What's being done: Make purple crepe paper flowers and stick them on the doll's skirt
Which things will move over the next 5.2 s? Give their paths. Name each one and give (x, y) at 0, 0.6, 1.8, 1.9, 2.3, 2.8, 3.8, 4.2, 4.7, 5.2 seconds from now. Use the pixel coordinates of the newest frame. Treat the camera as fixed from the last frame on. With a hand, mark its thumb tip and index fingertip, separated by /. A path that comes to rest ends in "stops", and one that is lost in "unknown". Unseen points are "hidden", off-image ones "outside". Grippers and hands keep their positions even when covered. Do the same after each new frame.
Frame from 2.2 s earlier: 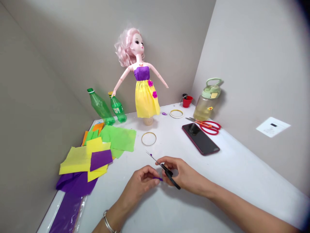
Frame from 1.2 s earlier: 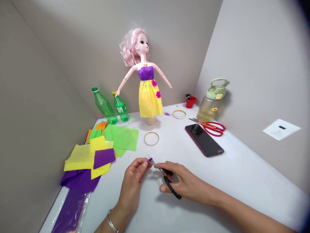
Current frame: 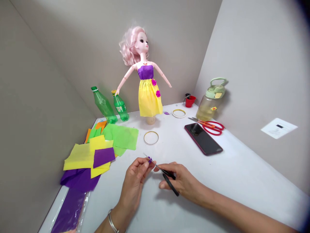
black-handled scissors: (164, 173) (167, 161) (168, 180) stops
small folded purple paper strip: (149, 161) (139, 155) (162, 175) (162, 174) (161, 171) (162, 165) (162, 165) (159, 171) (160, 173) (139, 156)
left hand: (149, 161)/(148, 165) (138, 156)/(137, 158) (161, 176)/(160, 177) (160, 174)/(159, 173) (145, 161)/(148, 167) (148, 163)/(150, 165) (151, 166)/(148, 157) (158, 177)/(159, 170) (155, 175)/(158, 175) (137, 158)/(137, 160)
right hand: (157, 186)/(159, 181) (172, 169)/(169, 162) (166, 177)/(165, 180) (166, 175)/(166, 178) (167, 171)/(167, 175) (168, 166)/(167, 170) (168, 166)/(168, 170) (166, 171)/(165, 175) (165, 174)/(164, 174) (164, 178)/(158, 174)

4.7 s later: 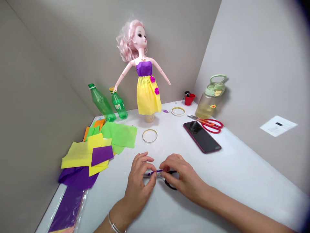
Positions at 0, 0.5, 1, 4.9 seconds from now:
small folded purple paper strip: (158, 171) (137, 154) (133, 151) (140, 155)
left hand: (153, 173)/(156, 173) (135, 156)/(135, 158) (130, 153)/(131, 153) (136, 158)/(136, 157)
right hand: (163, 172)/(162, 172) (162, 175)/(156, 172) (153, 173)/(152, 178) (160, 180)/(153, 197)

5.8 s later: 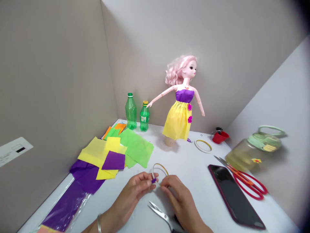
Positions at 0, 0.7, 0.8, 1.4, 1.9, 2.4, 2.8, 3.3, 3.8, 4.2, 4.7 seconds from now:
small folded purple paper strip: (154, 181) (162, 209) (162, 207) (166, 215) (163, 207) (157, 190) (155, 193) (154, 197) hidden hidden hidden
thin white tape roll: (160, 175) (173, 194) (173, 192) (170, 197) (173, 195) (187, 178) (185, 177) (174, 185) (169, 192) (167, 191) (171, 202)
left hand: (152, 181)/(152, 182) (160, 212)/(157, 209) (161, 204)/(160, 204) (162, 213)/(160, 211) (161, 206)/(158, 205) (154, 189)/(154, 191) (152, 191)/(154, 195) (156, 185)/(155, 186) (161, 195)/(167, 203) (154, 186)/(151, 200) (157, 195)/(156, 208)
right hand: (164, 185)/(162, 190) (179, 190)/(177, 191) (182, 192)/(178, 192) (177, 200)/(175, 204) (184, 193)/(183, 200) (197, 184)/(194, 197) (189, 184)/(188, 200) (172, 199)/(177, 214) (170, 205)/(163, 208) (182, 209)/(174, 203) (185, 200)/(176, 205)

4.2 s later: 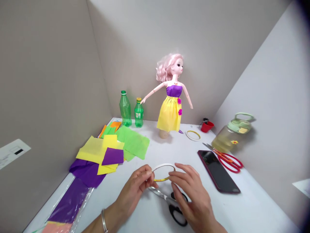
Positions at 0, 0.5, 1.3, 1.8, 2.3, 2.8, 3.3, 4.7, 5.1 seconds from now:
thin white tape roll: (163, 173) (167, 180) (165, 178) (164, 177) (162, 173) (162, 172) (161, 172) (160, 169) (158, 168)
left hand: (152, 171)/(151, 182) (156, 177)/(155, 188) (161, 183)/(162, 186) (159, 181)/(159, 187) (161, 187)/(163, 188) (161, 186)/(163, 188) (161, 187)/(162, 188) (159, 184)/(161, 184) (159, 185)/(163, 183)
right hand: (176, 185)/(170, 181) (178, 177)/(171, 183) (175, 184)/(167, 182) (176, 186)/(166, 180) (172, 188)/(162, 186) (171, 188)/(163, 186) (174, 188)/(164, 184) (174, 185)/(171, 188) (175, 184)/(172, 187)

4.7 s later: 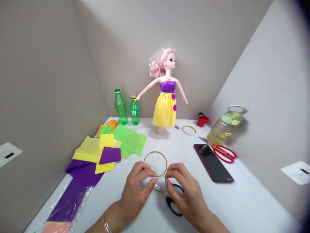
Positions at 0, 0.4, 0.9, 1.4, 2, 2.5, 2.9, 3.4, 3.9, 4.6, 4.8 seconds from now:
black-handled scissors: (167, 194) (167, 194) (167, 194) (166, 196) (172, 176) (176, 192) (176, 196) (175, 196) (176, 197) (178, 166) (179, 165)
thin white tape roll: (155, 164) (154, 163) (151, 159) (140, 155) (139, 153) (146, 159) (150, 164) (155, 171) (156, 174) (155, 177) (166, 194)
left hand: (155, 179)/(157, 178) (155, 179)/(159, 177) (152, 172)/(156, 171) (145, 165)/(150, 164) (140, 160)/(146, 162) (145, 165)/(153, 167) (146, 173)/(155, 172) (153, 182)/(162, 182) (153, 184)/(161, 184) (153, 184)/(159, 185) (162, 205)/(163, 204)
right hand: (170, 178)/(167, 181) (170, 177)/(168, 180) (172, 177)/(172, 182) (182, 205)/(169, 200) (180, 182)/(172, 170) (187, 199)/(165, 193) (189, 197)/(165, 203) (185, 197)/(165, 205) (186, 198)/(164, 206) (184, 169)/(181, 165) (173, 182)/(167, 174)

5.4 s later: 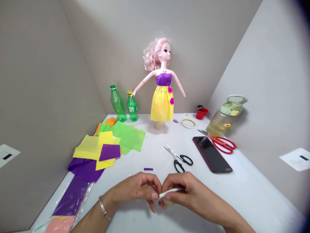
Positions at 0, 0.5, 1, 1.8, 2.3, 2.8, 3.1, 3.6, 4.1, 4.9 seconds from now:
small folded purple paper strip: (148, 169) (148, 169) (148, 169) (148, 169) (148, 169) (148, 169) (150, 169) (151, 165) (156, 167) (158, 169)
thin white tape roll: (170, 195) (171, 172) (165, 169) (167, 175) (170, 177) (172, 172) (172, 172) (171, 172) (168, 178) (166, 178)
left hand: (159, 197)/(162, 195) (155, 169)/(154, 171) (158, 174)/(155, 172) (157, 175)/(154, 175) (154, 174)/(154, 173) (145, 166)/(148, 169) (146, 169)/(148, 169) (150, 167)/(149, 168) (156, 170)/(153, 170) (157, 172)/(155, 172)
right hand: (164, 196)/(162, 199) (168, 170)/(167, 174) (166, 175)/(162, 176) (163, 175)/(158, 170) (163, 174)/(160, 182) (167, 170)/(163, 174) (167, 170)/(163, 174) (166, 170)/(164, 174) (160, 173)/(162, 180) (160, 172)/(163, 180)

